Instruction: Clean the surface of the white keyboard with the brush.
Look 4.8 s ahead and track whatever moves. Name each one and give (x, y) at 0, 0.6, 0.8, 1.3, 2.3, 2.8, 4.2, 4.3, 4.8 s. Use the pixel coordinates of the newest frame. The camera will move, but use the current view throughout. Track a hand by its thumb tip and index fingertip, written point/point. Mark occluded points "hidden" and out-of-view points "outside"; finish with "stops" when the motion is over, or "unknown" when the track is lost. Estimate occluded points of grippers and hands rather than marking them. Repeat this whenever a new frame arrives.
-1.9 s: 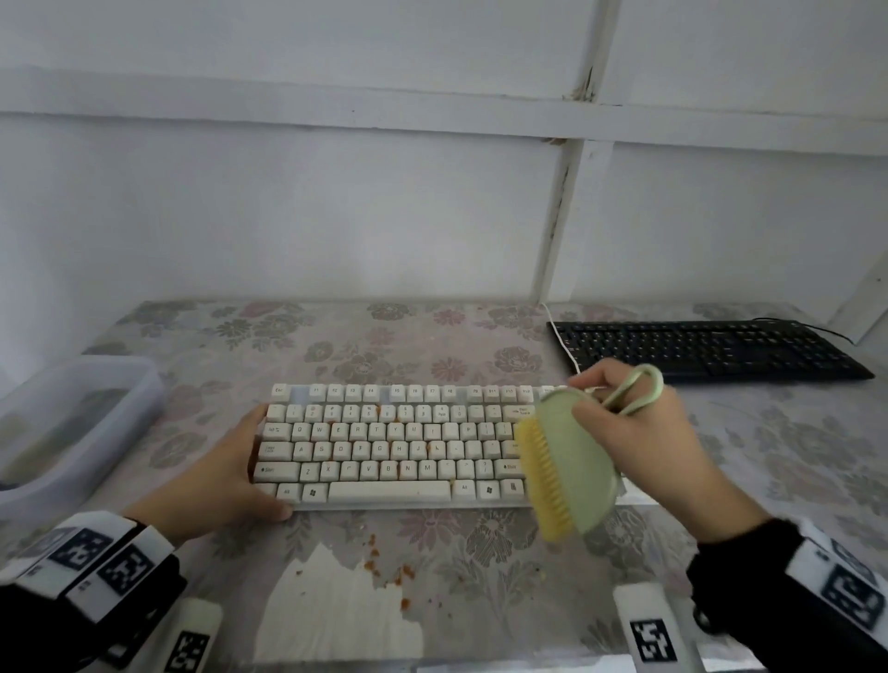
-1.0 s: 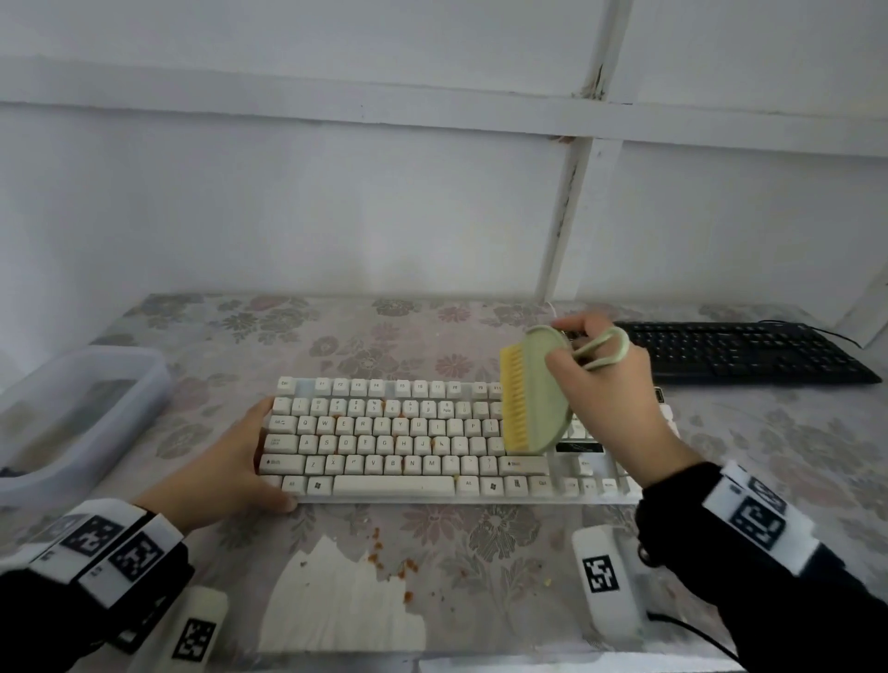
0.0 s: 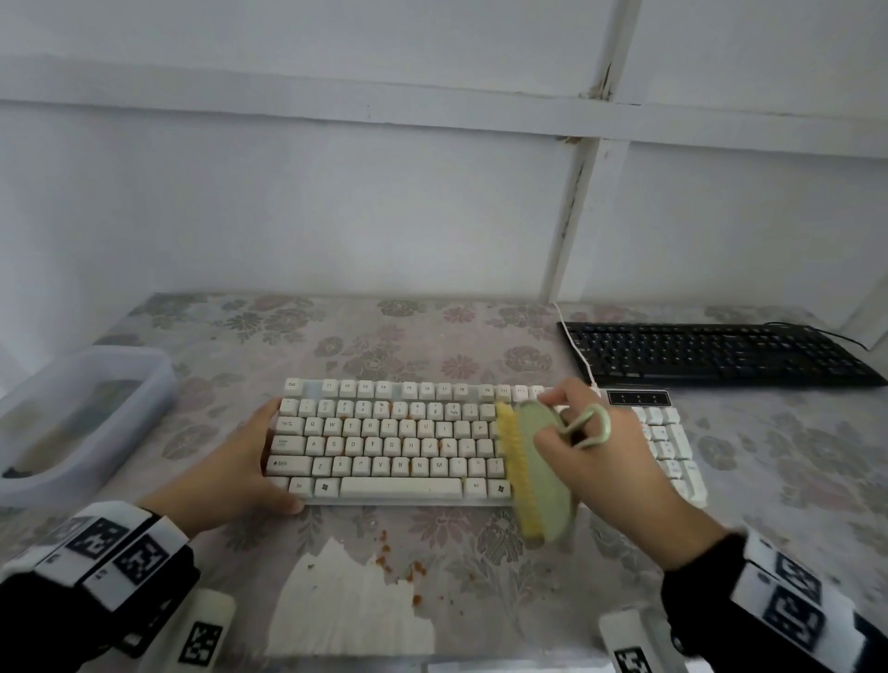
pale green hand brush with yellow bristles: (540, 470) (539, 484) (554, 455) (535, 488) (519, 456) (503, 405) (494, 461) (506, 491) (476, 419)
right hand: (544, 426)/(534, 418) (548, 450)/(533, 434) (567, 408)/(554, 388) (530, 426)/(522, 421) (524, 415)/(518, 408) (508, 358)/(504, 354) (497, 416)/(493, 412) (504, 433)/(497, 430) (476, 372)/(476, 371)

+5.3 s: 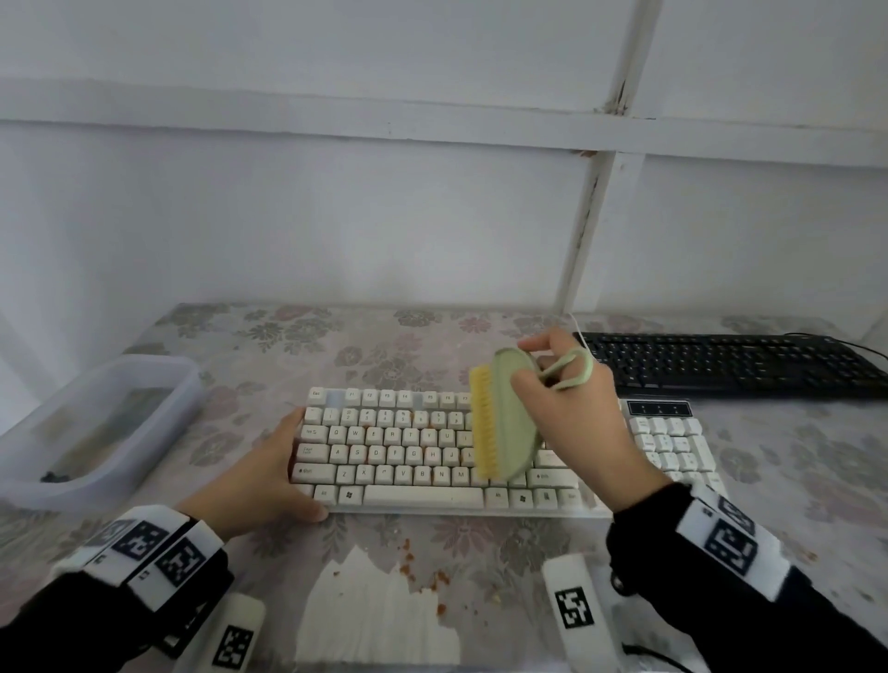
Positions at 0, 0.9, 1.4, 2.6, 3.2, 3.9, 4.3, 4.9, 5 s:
pale green hand brush with yellow bristles: (506, 413) (488, 459) (482, 396) (477, 470) (463, 500) (502, 404) (447, 409) (445, 415) (443, 390)
right hand: (517, 362)/(514, 358) (485, 409)/(486, 413) (490, 341)/(487, 338) (477, 396)/(474, 397) (455, 439)/(453, 436) (514, 358)/(501, 340) (455, 361)/(448, 354) (458, 359)/(452, 354) (450, 348)/(446, 338)

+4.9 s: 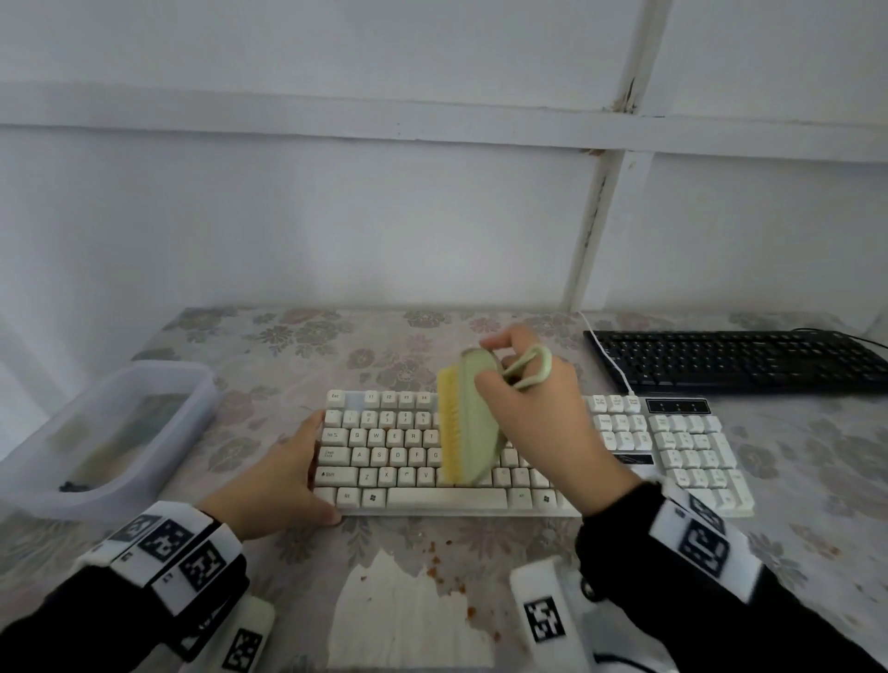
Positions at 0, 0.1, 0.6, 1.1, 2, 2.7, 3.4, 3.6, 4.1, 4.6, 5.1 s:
pale green hand brush with yellow bristles: (472, 416) (467, 392) (493, 441) (464, 482) (452, 373) (436, 381) (433, 381) (427, 439) (428, 390) (428, 478) (411, 469)
right hand: (483, 360)/(477, 355) (474, 350)/(470, 340) (495, 367)/(488, 366) (457, 418)/(453, 417) (467, 331)/(459, 314) (444, 333)/(437, 322) (442, 335)/(438, 328) (427, 386)/(423, 387) (434, 336)/(435, 326) (420, 398)/(412, 395) (412, 410)/(405, 410)

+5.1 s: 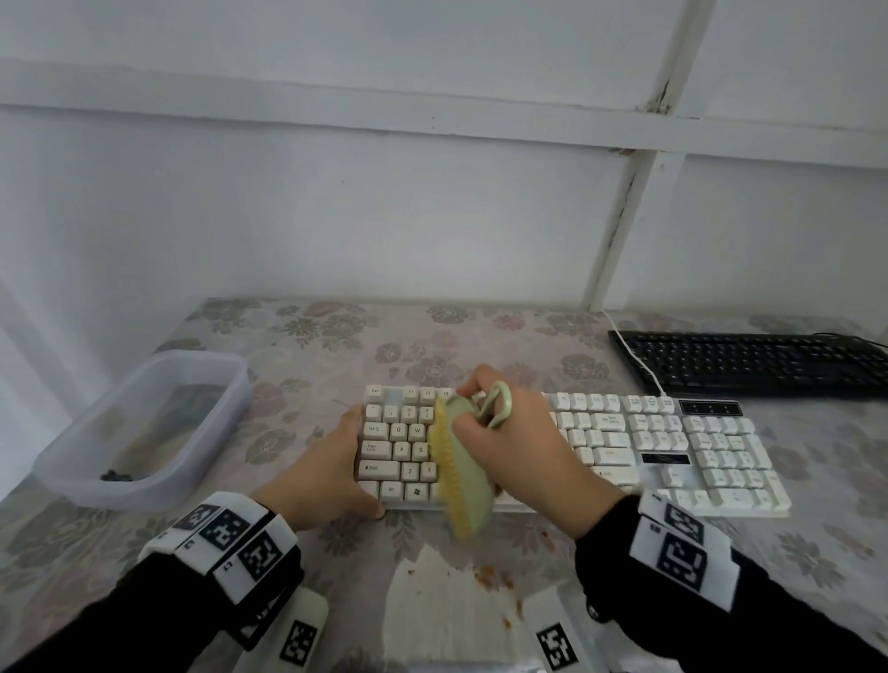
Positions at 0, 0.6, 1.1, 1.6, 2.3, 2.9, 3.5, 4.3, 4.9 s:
pale green hand brush with yellow bristles: (463, 465) (462, 420) (490, 423) (442, 403) (446, 411) (448, 387) (460, 438) (438, 435) (439, 437)
right hand: (463, 406)/(456, 405) (463, 373)/(458, 367) (494, 356)/(488, 351) (450, 363)/(443, 343) (455, 382)/(443, 356) (461, 354)/(450, 330) (472, 389)/(456, 368) (448, 389)/(438, 369) (449, 390)/(435, 369)

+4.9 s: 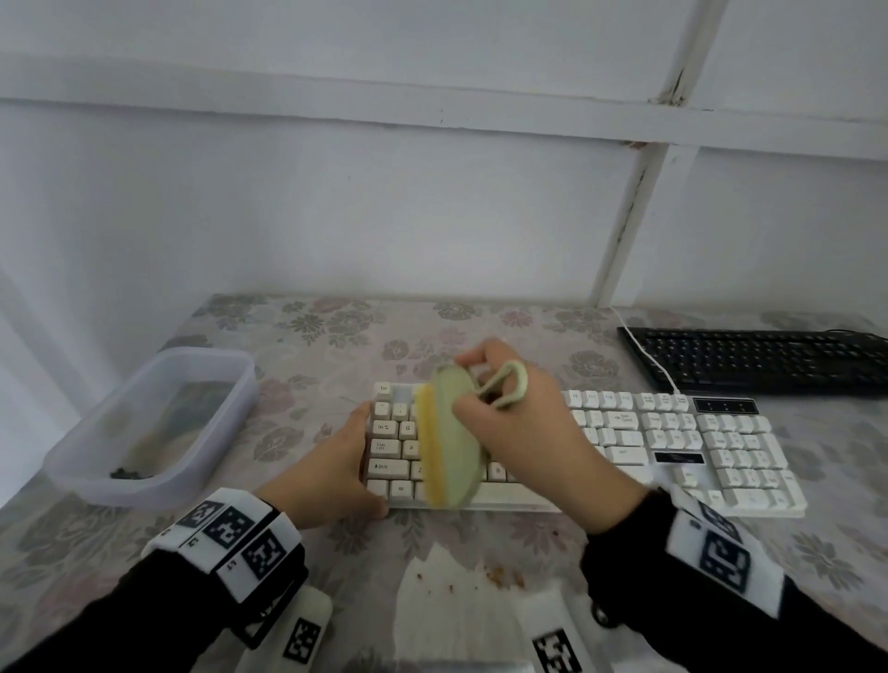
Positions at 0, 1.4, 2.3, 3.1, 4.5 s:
pale green hand brush with yellow bristles: (451, 436) (438, 369) (426, 467) (461, 355) (485, 395)
right hand: (461, 389)/(446, 368) (450, 329)/(443, 312) (426, 424)/(415, 410) (461, 319)/(450, 306) (499, 376)/(512, 393)

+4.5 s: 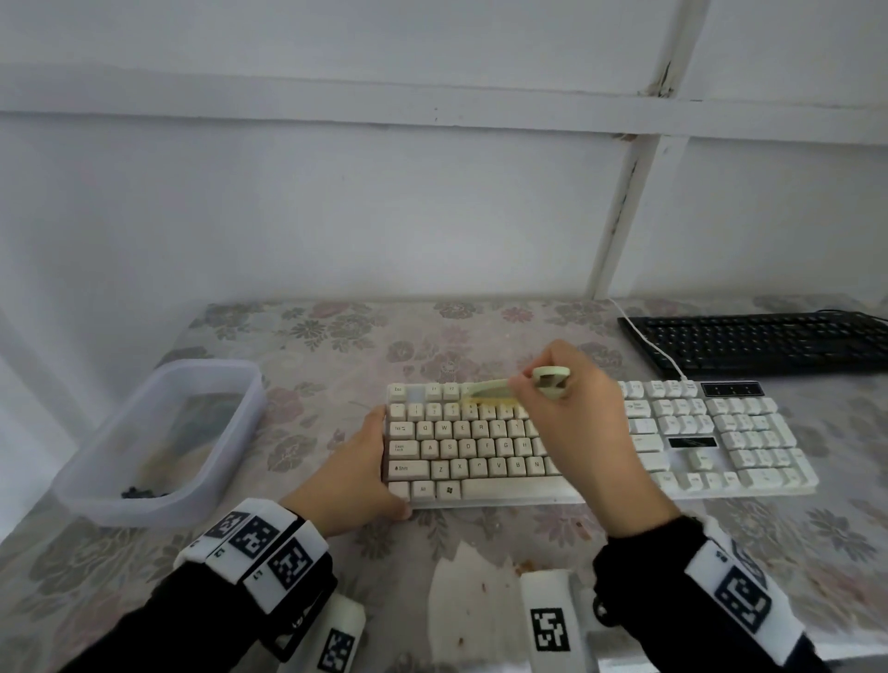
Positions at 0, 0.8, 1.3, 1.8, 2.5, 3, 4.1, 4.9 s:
pale green hand brush with yellow bristles: (505, 390) (548, 378) (506, 393) (599, 386) (625, 390) (662, 390) (442, 412) (502, 400)
right hand: (518, 371)/(533, 387) (556, 358)/(568, 373) (522, 378)/(535, 393) (618, 363)/(631, 377) (647, 374)/(658, 387) (692, 372)/(704, 384) (438, 399)/(456, 412) (500, 378)/(516, 397)

